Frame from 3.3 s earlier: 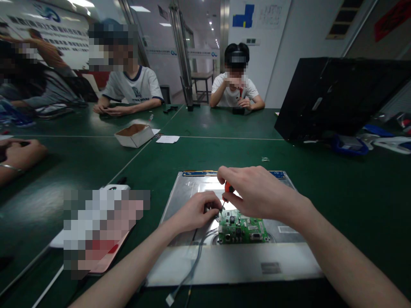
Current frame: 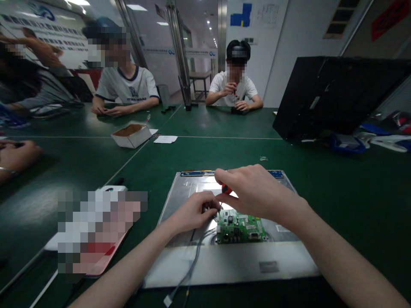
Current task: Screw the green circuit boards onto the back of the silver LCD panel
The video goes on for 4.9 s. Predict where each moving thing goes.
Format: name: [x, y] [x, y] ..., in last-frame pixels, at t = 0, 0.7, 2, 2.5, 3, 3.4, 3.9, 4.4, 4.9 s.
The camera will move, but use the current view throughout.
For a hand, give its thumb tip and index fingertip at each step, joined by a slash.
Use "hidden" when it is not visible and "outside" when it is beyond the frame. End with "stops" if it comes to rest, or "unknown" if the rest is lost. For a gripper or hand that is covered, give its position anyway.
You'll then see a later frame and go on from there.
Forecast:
right hand: [217, 194]/[221, 189] [224, 194]/[222, 189] [215, 192]/[216, 188] [222, 199]/[217, 194] [229, 198]/[218, 193] [215, 197]/[218, 191] [217, 192]/[218, 187] [222, 196]/[217, 188] [212, 194]/[219, 192]

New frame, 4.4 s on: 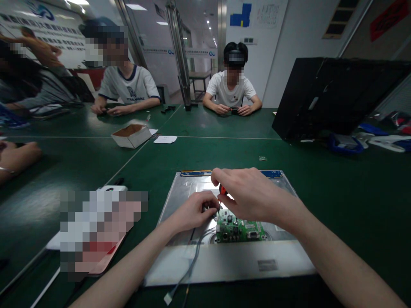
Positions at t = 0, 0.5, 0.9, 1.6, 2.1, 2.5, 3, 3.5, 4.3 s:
right hand: [221, 195]/[216, 188] [211, 194]/[218, 191] [218, 194]/[214, 186] [218, 191]/[217, 187] [212, 194]/[220, 191] [221, 191]/[218, 185] [217, 191]/[221, 187] [217, 193]/[222, 189] [224, 191]/[219, 184]

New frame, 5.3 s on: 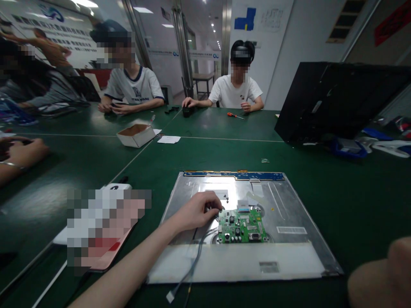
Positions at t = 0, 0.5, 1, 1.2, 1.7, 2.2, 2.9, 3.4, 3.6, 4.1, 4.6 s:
orange and black screwdriver: hidden hidden hidden [252, 208] [229, 189] stops

